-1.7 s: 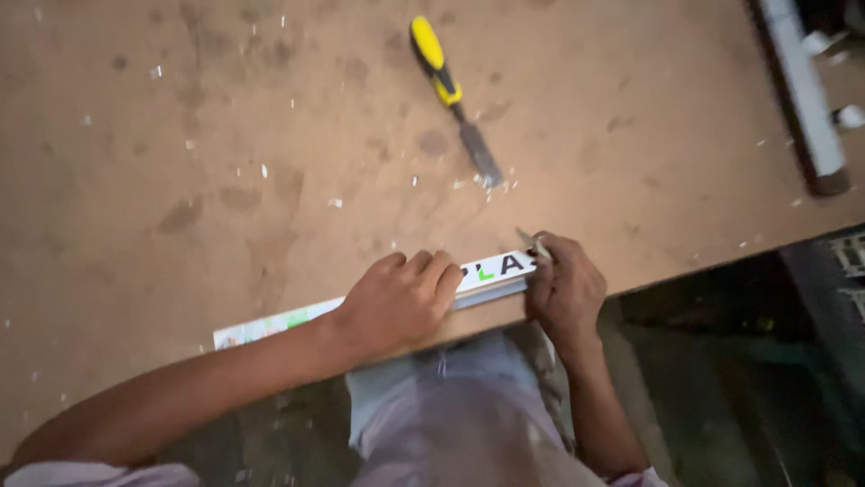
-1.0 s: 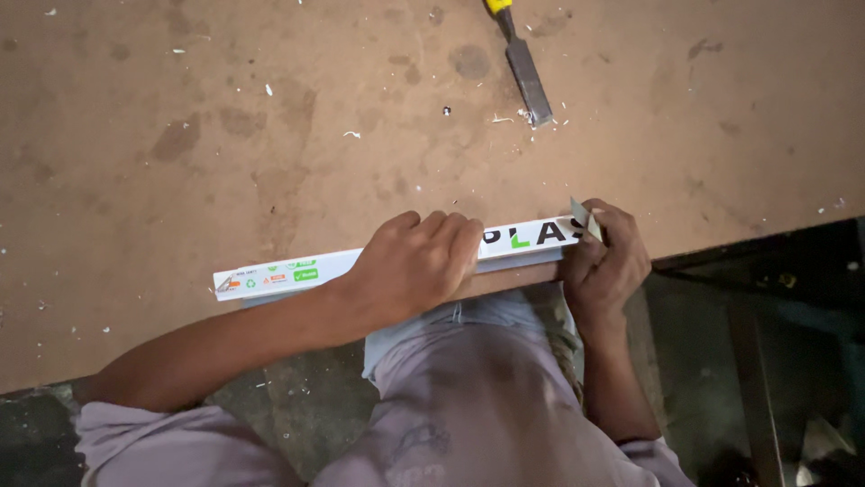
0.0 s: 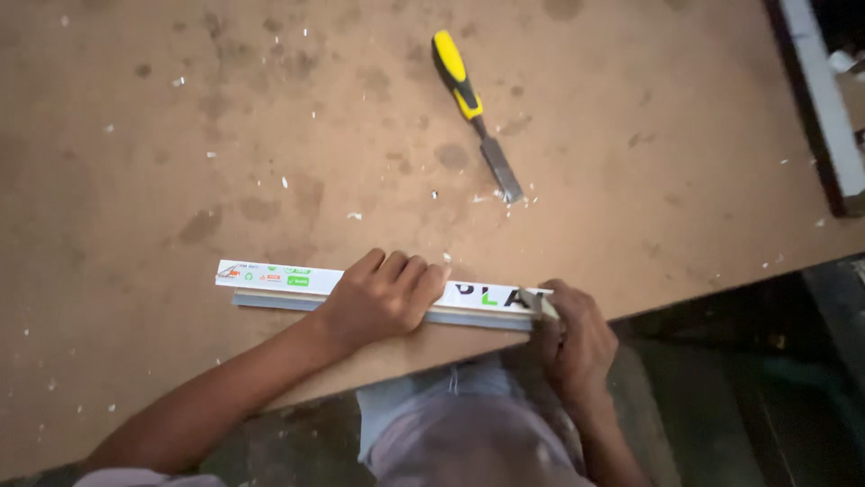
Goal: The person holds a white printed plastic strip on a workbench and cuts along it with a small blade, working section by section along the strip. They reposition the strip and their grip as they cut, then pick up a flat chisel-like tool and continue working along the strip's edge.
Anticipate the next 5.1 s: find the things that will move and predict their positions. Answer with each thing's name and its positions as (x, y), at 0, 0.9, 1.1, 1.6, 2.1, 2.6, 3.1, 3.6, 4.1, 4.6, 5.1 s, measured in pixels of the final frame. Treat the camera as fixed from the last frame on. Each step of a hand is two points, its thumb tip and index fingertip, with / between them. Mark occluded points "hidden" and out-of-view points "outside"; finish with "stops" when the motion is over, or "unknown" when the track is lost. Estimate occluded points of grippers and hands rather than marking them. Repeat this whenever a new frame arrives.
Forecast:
white printed plastic strip: (385, 292) (380, 299) (380, 300) (382, 325) (382, 325) (382, 325) (364, 283) (334, 255) (331, 244) stops
small metal blade: (537, 303) (541, 300) (543, 291) (730, 235) (752, 278) (642, 274) (524, 241) (461, 271) (472, 269) stops
left hand: (426, 282)/(429, 269) (427, 275)/(417, 260) (427, 275)/(418, 262) (404, 37)/outside unknown
right hand: (550, 307)/(552, 296) (541, 302)/(542, 295) (552, 297)/(549, 287) (758, 241)/(741, 228) (805, 294)/(817, 262) (641, 272)/(630, 262) (528, 255)/(526, 250) (477, 282)/(469, 265) (494, 275)/(482, 263) stops

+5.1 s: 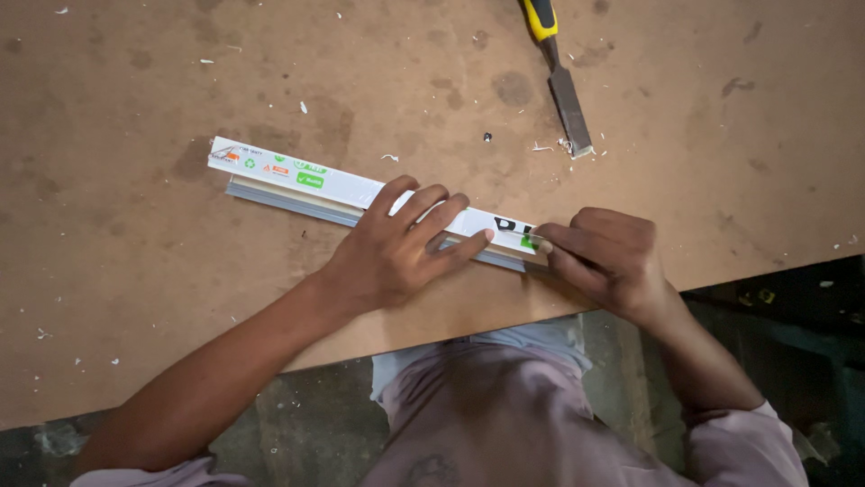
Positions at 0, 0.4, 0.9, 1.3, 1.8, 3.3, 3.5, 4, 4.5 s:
white printed plastic strip: (396, 211) (399, 210) (403, 209) (403, 209) (403, 211) (386, 217) (382, 218) (375, 225) (384, 223)
small metal blade: (528, 235) (527, 237) (529, 237) (529, 236) (532, 237) (526, 274) (526, 274) (533, 269) (527, 265)
left hand: (452, 253)/(486, 228) (452, 255)/(487, 230) (450, 253)/(487, 228) (449, 250)/(488, 229) (448, 253)/(487, 230) (434, 272)/(471, 261) (434, 272)/(468, 261) (447, 279)/(469, 263) (432, 271)/(466, 263)
right hand: (555, 245)/(544, 230) (551, 246)/(542, 230) (553, 256)/(545, 231) (555, 252)/(546, 232) (559, 252)/(548, 233) (553, 284)/(543, 272) (554, 284)/(544, 272) (558, 277)/(553, 264) (566, 271)/(555, 256)

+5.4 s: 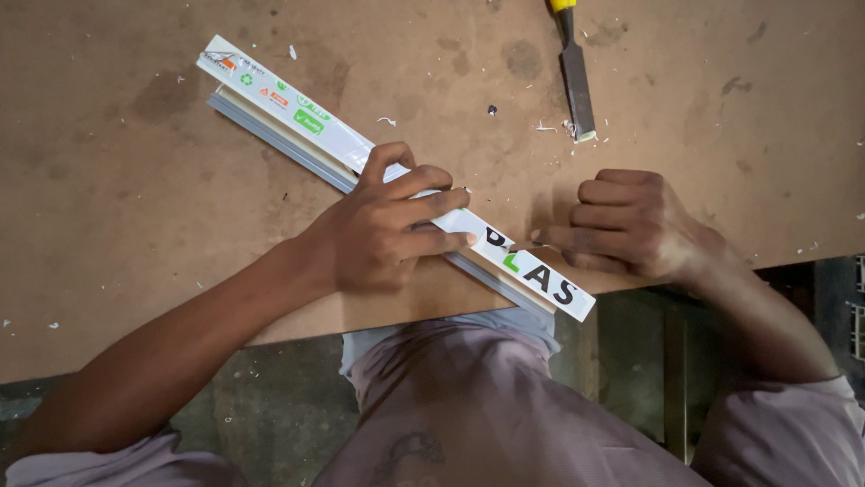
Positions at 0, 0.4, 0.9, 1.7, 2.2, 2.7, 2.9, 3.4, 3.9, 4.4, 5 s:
white printed plastic strip: (392, 185) (392, 184) (392, 184) (389, 184) (395, 190) (424, 211) (420, 247) (422, 259) stops
small metal blade: (524, 245) (524, 243) (525, 237) (523, 227) (576, 145) (592, 218) (588, 210) (567, 203) stops
left hand: (422, 246)/(462, 240) (431, 247)/(464, 240) (422, 246)/(462, 240) (432, 248)/(466, 242) (438, 249)/(465, 240) (493, 256)/(510, 223) (500, 279)/(502, 250) (496, 259)/(483, 255) stops
right hand: (563, 257)/(558, 239) (568, 252)/(554, 230) (583, 228)/(560, 216) (581, 189)/(538, 185) (597, 163)/(591, 144) (603, 233)/(597, 232) (596, 218)/(602, 216) (581, 213)/(587, 211) stops

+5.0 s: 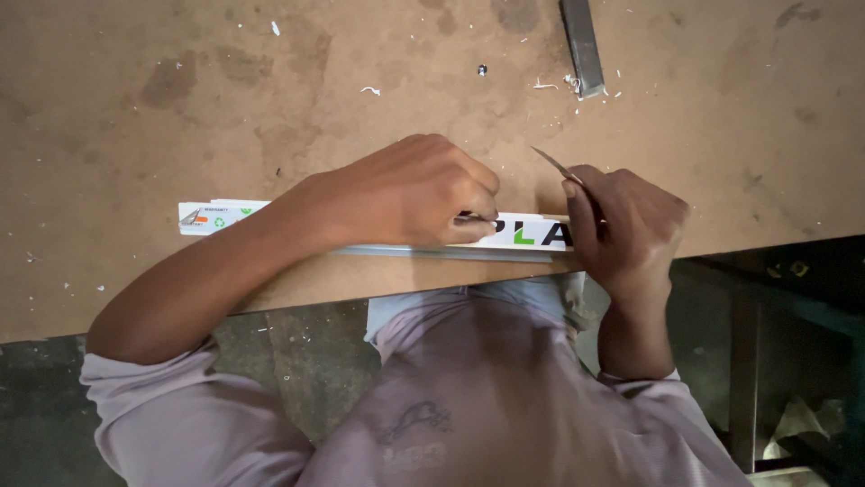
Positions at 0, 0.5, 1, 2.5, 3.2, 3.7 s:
white printed plastic strip: (397, 229) (399, 229) (392, 231) (387, 201) (419, 186) (426, 181)
small metal blade: (557, 166) (558, 165) (561, 160) (571, 125) (527, 191) (505, 192)
left hand: (480, 232)/(462, 224) (480, 226)/(456, 222) (481, 240)/(485, 221) (447, 210)/(438, 175) (448, 198)/(477, 151) (440, 188)/(474, 150)
right hand: (571, 177)/(575, 175) (573, 177)/(575, 175) (574, 173)/(578, 170) (604, 133)/(604, 119) (523, 207)/(538, 192) (505, 199)/(510, 187)

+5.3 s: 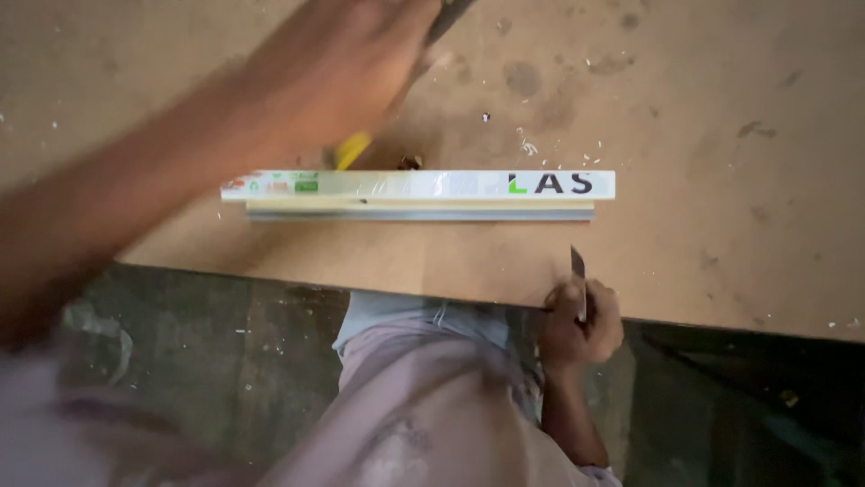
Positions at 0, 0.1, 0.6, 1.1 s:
small metal blade: (578, 275) (540, 318) (430, 299) (463, 330)
chisel with yellow and black handle: (419, 61) (400, 100) (367, 49) (454, 214)
left hand: (415, 75)/outside (410, 119)/(414, 26) (384, 35)/outside (459, 186)/(430, 117)
right hand: (576, 287)/(581, 280) (538, 300)/(538, 289) (433, 268)/(434, 264) (469, 341)/(468, 331)

